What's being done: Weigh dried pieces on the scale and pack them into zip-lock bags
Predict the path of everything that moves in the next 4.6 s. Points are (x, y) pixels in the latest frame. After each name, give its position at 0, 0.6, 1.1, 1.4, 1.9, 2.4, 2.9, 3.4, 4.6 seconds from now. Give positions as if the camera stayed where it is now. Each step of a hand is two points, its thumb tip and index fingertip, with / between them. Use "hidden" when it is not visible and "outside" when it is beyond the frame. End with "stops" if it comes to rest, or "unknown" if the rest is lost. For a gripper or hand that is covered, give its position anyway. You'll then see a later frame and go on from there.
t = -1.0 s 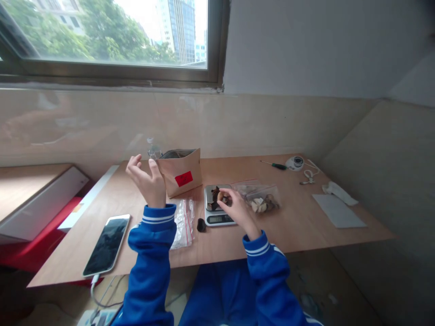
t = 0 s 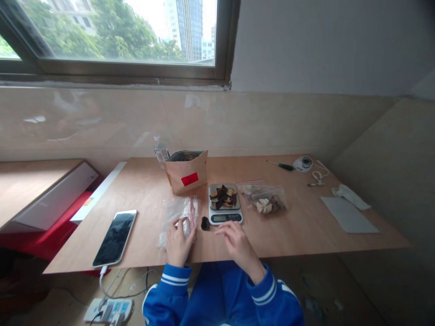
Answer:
clear zip-lock bag: (185, 216) (192, 210) (195, 220) (196, 213) (200, 213) (202, 212) (201, 212) (202, 212) hidden
left hand: (193, 227)/(186, 219) (193, 234)/(192, 229) (188, 223)/(186, 228) (190, 216)/(189, 222) (197, 215)/(194, 220) (199, 213)/(198, 219) (197, 214)/(195, 222) (198, 215)/(196, 223) unknown
right hand: (227, 235)/(214, 237) (200, 235)/(198, 226) (230, 224)/(222, 224) (235, 197)/(238, 194) (235, 191)/(235, 192) (214, 206)/(210, 200) (217, 199)/(227, 193) (227, 200)/(227, 192) (222, 193)/(223, 185)

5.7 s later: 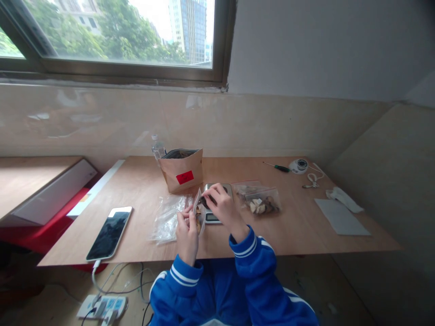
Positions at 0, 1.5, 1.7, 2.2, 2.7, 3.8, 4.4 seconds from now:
clear zip-lock bag: (198, 214) (196, 215) (196, 215) (197, 216) (199, 225) (219, 231) (224, 225)
bunch of dark and tan dried slices: (203, 204) (194, 218) (194, 217) (197, 219) (200, 223) (218, 235) (222, 228)
left hand: (192, 211)/(192, 217) (184, 214)/(185, 219) (185, 214)/(185, 219) (186, 215)/(186, 220) (189, 215)/(190, 221) (198, 216)/(199, 211) (205, 219)/(206, 218)
right hand: (208, 196)/(203, 197) (210, 196)/(213, 188) (212, 195)/(214, 191) (210, 191)/(213, 190) (188, 198)/(195, 188) (234, 221)/(223, 215) (245, 221)/(243, 219)

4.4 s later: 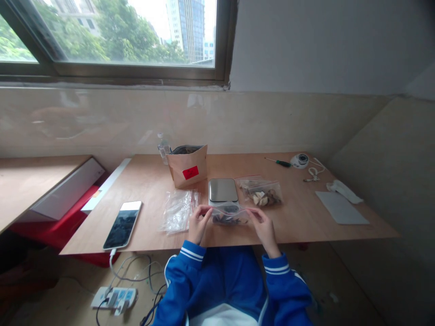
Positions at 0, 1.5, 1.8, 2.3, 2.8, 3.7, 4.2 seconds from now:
clear zip-lock bag: (229, 216) (216, 222) (218, 222) (218, 222) (223, 223) (263, 207) (260, 204)
bunch of dark and tan dried slices: (228, 218) (216, 225) (218, 224) (218, 224) (221, 226) (261, 211) (258, 207)
left hand: (211, 210)/(212, 210) (209, 218)/(212, 217) (209, 218)/(212, 216) (208, 216)/(211, 218) (209, 214)/(210, 217) (202, 207)/(203, 206) (162, 178)/(159, 175)
right hand: (249, 212)/(247, 210) (217, 213)/(213, 218) (221, 211)/(220, 218) (223, 213)/(221, 216) (232, 212)/(230, 217) (277, 198)/(273, 196) (257, 204)/(263, 193)

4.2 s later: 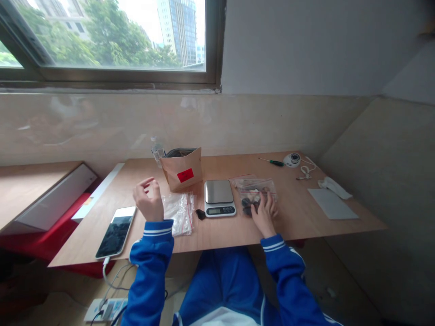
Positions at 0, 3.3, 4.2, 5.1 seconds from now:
kraft paper pouch with red label: (183, 169) (191, 187) (187, 182) (189, 187)
left hand: (156, 182)/(153, 179) (184, 198)/(188, 190) (174, 185)/(177, 180) (180, 194)/(184, 187)
right hand: (253, 204)/(259, 193) (185, 199)/(181, 190) (214, 192)/(211, 183) (182, 192)/(175, 189)

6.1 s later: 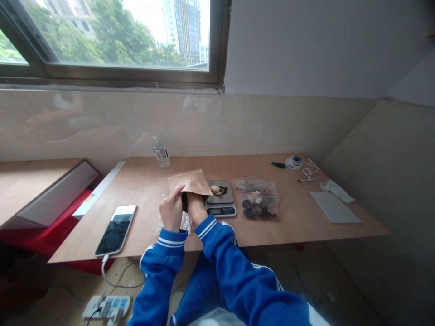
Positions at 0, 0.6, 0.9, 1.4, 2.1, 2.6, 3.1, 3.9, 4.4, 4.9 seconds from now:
brown dried slice: hidden (193, 198) (197, 196) (232, 192) (218, 194) (225, 196) (225, 196) hidden hidden hidden
left hand: (180, 194)/(184, 186) (181, 193)/(184, 185) (182, 193)/(185, 185) (179, 191)/(182, 184) (180, 192)/(183, 185) (181, 195)/(184, 187) (179, 201)/(183, 192) (167, 192)/(170, 184) (173, 194)/(176, 187) (175, 201)/(178, 192)
right hand: (187, 189)/(184, 181) (197, 200)/(188, 199) (200, 198)/(196, 197) (233, 194)/(233, 193) (219, 196)/(213, 192) (196, 206)/(186, 202) (183, 204)/(180, 198) (227, 198)/(227, 194) (189, 212)/(178, 206) (182, 196)/(179, 186)

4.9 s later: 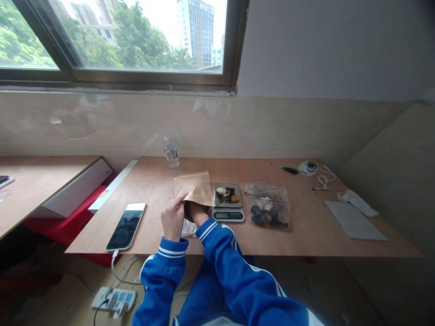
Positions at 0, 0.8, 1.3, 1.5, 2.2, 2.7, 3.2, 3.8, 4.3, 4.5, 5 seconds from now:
kraft paper pouch with red label: (194, 190) (194, 189) (194, 187) (196, 183) (190, 168) stops
dark dried slice: hidden hidden hidden hidden hidden hidden (221, 194) (210, 200) (232, 216) (242, 232) (266, 229)
tan oval dried slice: hidden hidden (186, 210) (201, 206) (242, 200) (246, 199) (244, 200) (230, 198) stops
left hand: (183, 201)/(186, 193) (182, 202)/(186, 193) (181, 197)/(184, 191) (183, 176)/(185, 173) (214, 199)/(213, 192) (226, 199)/(228, 198) (225, 201)/(227, 200) (204, 209)/(206, 205) (223, 225)/(227, 223) (233, 237)/(239, 234) (214, 225)/(221, 223)
right hand: (189, 197)/(187, 187) (183, 211)/(178, 210) (186, 218)/(184, 205) (201, 215)/(201, 199) (242, 205)/(243, 195) (245, 205)/(247, 196) (245, 205)/(246, 196) (231, 203)/(229, 193) (230, 218)/(229, 210) (239, 228)/(235, 225) (261, 227)/(259, 220)

